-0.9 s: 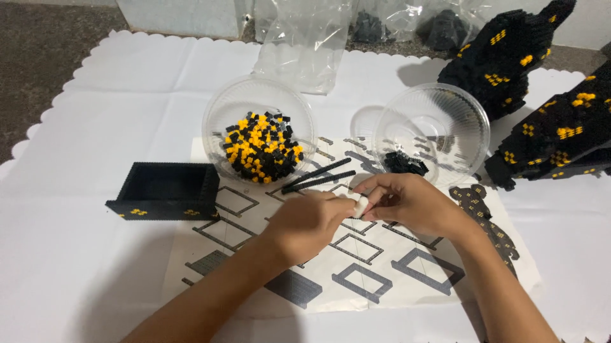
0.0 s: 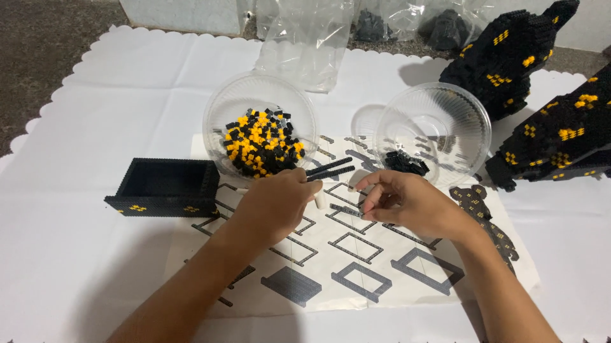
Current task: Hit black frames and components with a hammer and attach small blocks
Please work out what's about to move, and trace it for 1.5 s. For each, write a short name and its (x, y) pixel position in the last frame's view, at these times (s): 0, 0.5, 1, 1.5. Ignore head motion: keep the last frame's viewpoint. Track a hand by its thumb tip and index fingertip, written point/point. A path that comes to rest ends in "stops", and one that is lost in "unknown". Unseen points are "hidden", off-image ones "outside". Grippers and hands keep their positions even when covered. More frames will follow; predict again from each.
small white hammer: (318, 199) (256, 195) stops
left hand: (307, 201)/(309, 199) (335, 215)/(333, 206) (339, 212)/(331, 209) (329, 181)/(324, 173)
right hand: (368, 217)/(355, 196) (373, 218)/(358, 191) (366, 221)/(356, 203) (365, 219)/(359, 209)

